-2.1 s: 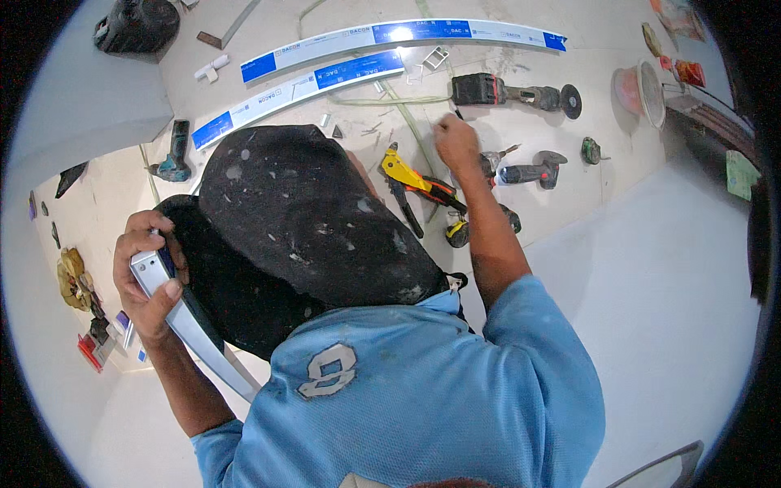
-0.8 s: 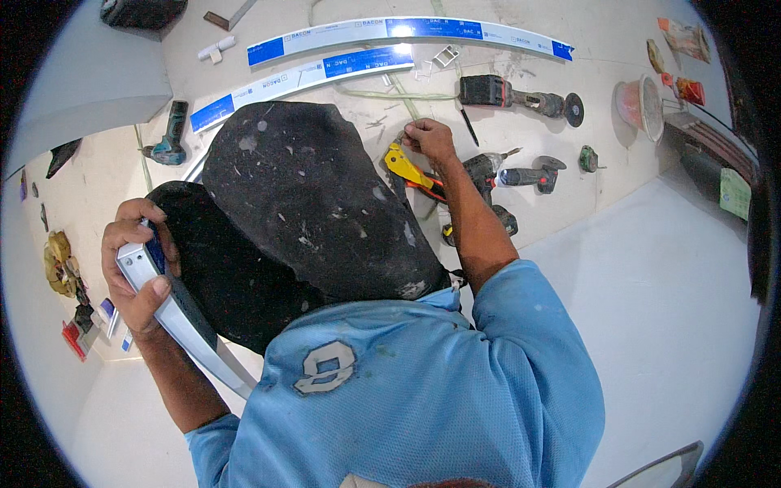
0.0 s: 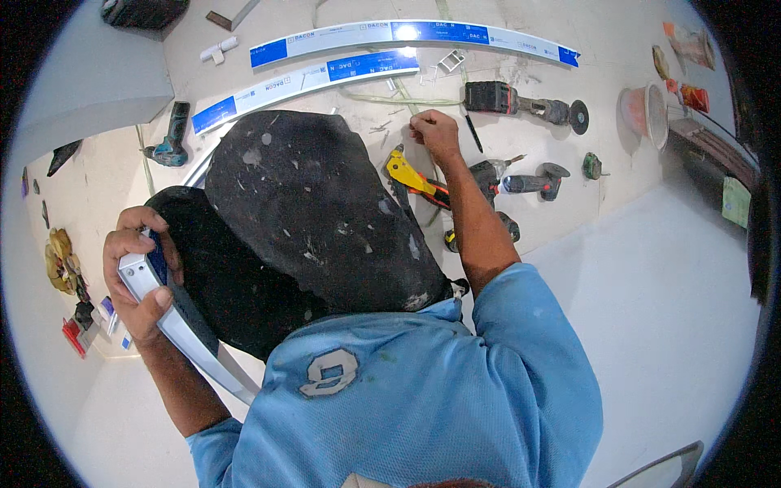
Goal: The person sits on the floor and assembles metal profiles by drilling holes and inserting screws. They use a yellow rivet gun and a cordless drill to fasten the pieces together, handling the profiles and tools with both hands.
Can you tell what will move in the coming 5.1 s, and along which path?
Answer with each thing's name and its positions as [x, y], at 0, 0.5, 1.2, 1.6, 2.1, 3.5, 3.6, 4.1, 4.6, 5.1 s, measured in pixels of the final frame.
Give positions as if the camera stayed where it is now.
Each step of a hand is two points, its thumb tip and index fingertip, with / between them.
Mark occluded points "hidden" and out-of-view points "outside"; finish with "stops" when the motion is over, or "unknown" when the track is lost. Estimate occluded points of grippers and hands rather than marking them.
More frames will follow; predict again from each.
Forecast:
aluminium profile with blue film: [183, 329] [184, 331] [186, 335] [184, 330] [183, 333] [209, 315] [212, 315] [199, 332] [174, 341] [142, 379]
yellow rivet gun: [412, 179] [412, 179] [412, 179] [412, 179] [412, 170] [328, 208] [329, 206] [369, 156] [435, 123] [283, 121]
small silver rivet: hidden [391, 105] [403, 145] [398, 148] [406, 137] [238, 187] [240, 186] hidden hidden hidden
left hand: [170, 292]/[146, 236] [170, 294]/[146, 236] [172, 298]/[148, 240] [170, 295]/[149, 236] [170, 290]/[151, 230] [235, 252]/[228, 187] [237, 249]/[225, 190] [191, 225]/[158, 155] [178, 214]/[139, 114] unknown
right hand: [410, 123]/[410, 126] [398, 111]/[394, 107] [409, 139]/[408, 140] [401, 153]/[411, 138] [413, 189]/[427, 166] [417, 253]/[334, 192] [416, 258]/[339, 190] [400, 245]/[388, 161] [504, 172]/[501, 68] [298, 258]/[299, 185]

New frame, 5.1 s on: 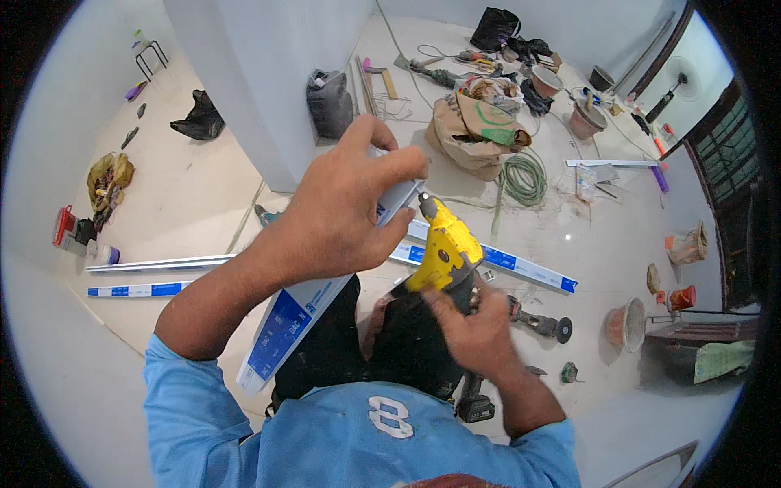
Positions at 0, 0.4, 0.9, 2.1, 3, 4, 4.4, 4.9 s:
aluminium profile with blue film: [315, 290] [306, 290] [302, 290] [286, 292] [324, 281] [321, 294] [311, 301] [305, 307]
yellow rivet gun: [448, 254] [446, 244] [447, 230] [426, 223] [441, 233] [445, 251] [447, 246] [451, 261]
left hand: [392, 213]/[410, 180] [379, 213]/[397, 180] [374, 208]/[391, 177] [354, 212]/[367, 184] [397, 214]/[407, 185] [391, 245]/[410, 198] [386, 237]/[406, 198] [373, 245]/[394, 206]
right hand: [428, 297]/[435, 278] [441, 290]/[450, 263] [470, 257]/[475, 220] [444, 252]/[443, 218] [428, 272]/[448, 253] [405, 287]/[430, 255] [416, 272]/[451, 253] [479, 321]/[468, 283]

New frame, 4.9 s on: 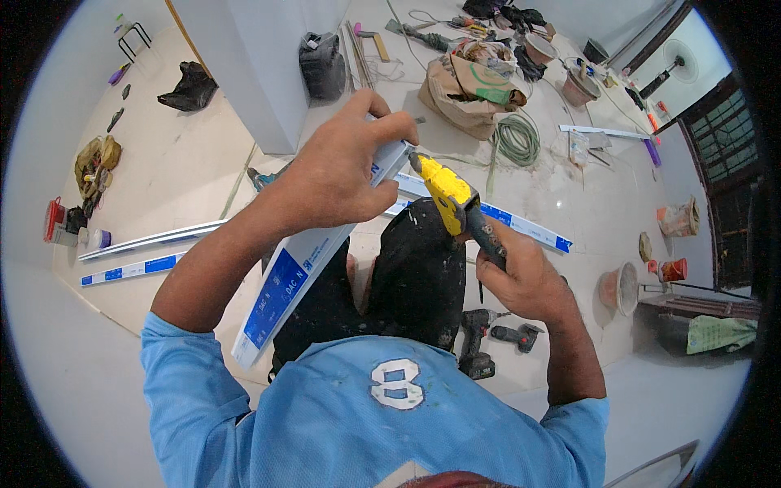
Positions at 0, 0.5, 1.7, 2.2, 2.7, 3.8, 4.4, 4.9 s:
aluminium profile with blue film: [311, 250] [306, 251] [313, 254] [311, 253] [309, 259] hidden [149, 197] [209, 190]
yellow rivet gun: [456, 204] [433, 199] [432, 200] [428, 211] [427, 212] hidden hidden [433, 297]
left hand: [381, 183]/[401, 144] [368, 191]/[385, 150] [375, 192]/[390, 154] [365, 199]/[379, 163] [369, 206]/[386, 169] unknown
right hand: [487, 263]/[474, 226] [427, 253]/[438, 218] [445, 245]/[452, 218] [460, 268]/[472, 232] [431, 271]/[444, 230] [448, 296]/[455, 295] [435, 310]/[438, 308] [381, 215]/[401, 133]

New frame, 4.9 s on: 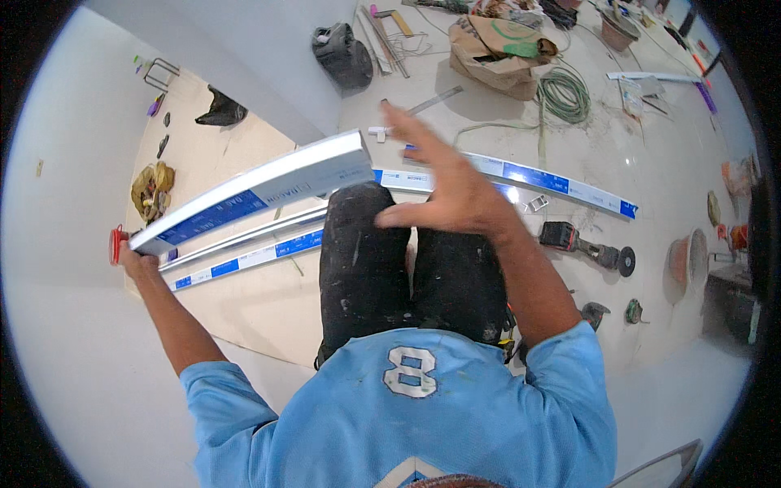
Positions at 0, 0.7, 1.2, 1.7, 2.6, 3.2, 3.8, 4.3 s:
aluminium profile with blue film: [256, 195] [376, 208] [398, 202] [393, 222] [365, 240] [371, 247] [290, 257] [394, 225]
small white angle bracket: [379, 135] [379, 135] [379, 135] [379, 135] [379, 135] [379, 135] [381, 126] [453, 131]
left hand: [122, 236]/[129, 231] [285, 221]/[269, 186] [390, 221]/[423, 155] [406, 248]/[406, 180] [369, 267]/[383, 209] [386, 267]/[396, 206] [381, 269]/[393, 211] [401, 251]/[430, 190]
right hand: [390, 207]/[400, 114] [435, 157]/[436, 191] [442, 176]/[425, 194] [480, 201]/[465, 209] [442, 233]/[445, 224] [437, 206]/[438, 198] [385, 129]/[388, 129] [463, 139]/[468, 133]

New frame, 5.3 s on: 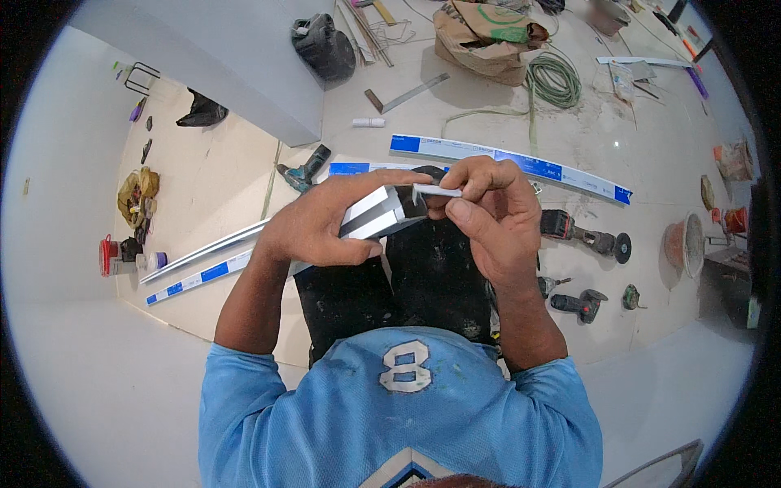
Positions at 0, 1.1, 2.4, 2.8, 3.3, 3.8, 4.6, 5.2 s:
aluminium profile with blue film: [372, 215] [342, 219] [376, 227] [377, 239] [387, 256] [398, 257] [397, 249] [395, 258]
small white angle bracket: [434, 192] [380, 192] [406, 201] [405, 214] [422, 241] [430, 238] [438, 232] [430, 237]
left hand: [365, 256]/[413, 177] [351, 251]/[382, 136] [396, 252]/[398, 172] [393, 258]/[381, 179] [390, 276]/[406, 201] [390, 279]/[416, 210] [395, 269]/[421, 196] [398, 277]/[428, 218]
right hand: [454, 207]/[468, 188] [405, 217]/[412, 200] [409, 243]/[423, 209] [423, 248]/[424, 229] [436, 263]/[425, 239] [440, 252]/[441, 246] [454, 261]/[462, 255] [442, 257]/[444, 250]

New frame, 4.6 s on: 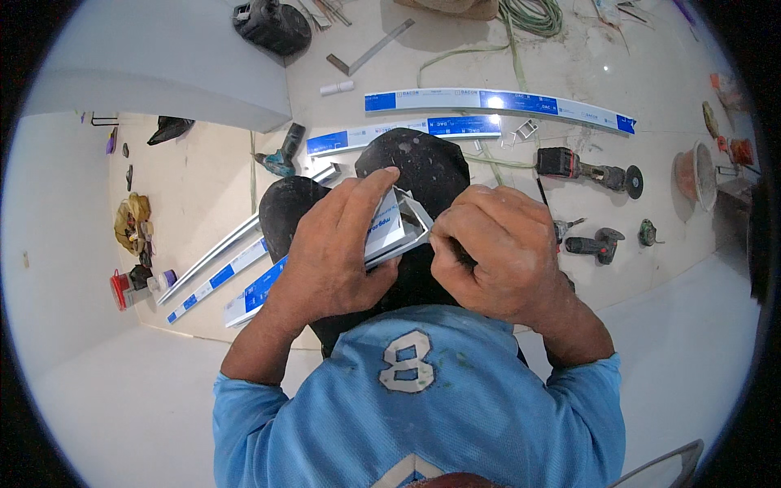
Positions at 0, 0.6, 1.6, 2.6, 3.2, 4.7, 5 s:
aluminium profile with blue film: [378, 234] [378, 245] [341, 242] [346, 240] [334, 246] [345, 248] [347, 248]
black cordless drill: [563, 231] [563, 231] [563, 231] [545, 248] [586, 203] [554, 227] [555, 226]
left hand: [384, 254]/[393, 169] [387, 263]/[406, 193] [407, 209]/[429, 152] [383, 205]/[400, 157] [390, 200]/[402, 160] [402, 195]/[411, 159] [402, 196]/[411, 162]
right hand: [445, 241]/[452, 235] [431, 237]/[430, 231] [426, 197]/[431, 164] [532, 255]/[553, 244] [559, 212]/[575, 207] [529, 271]/[510, 175] [531, 266]/[510, 175]

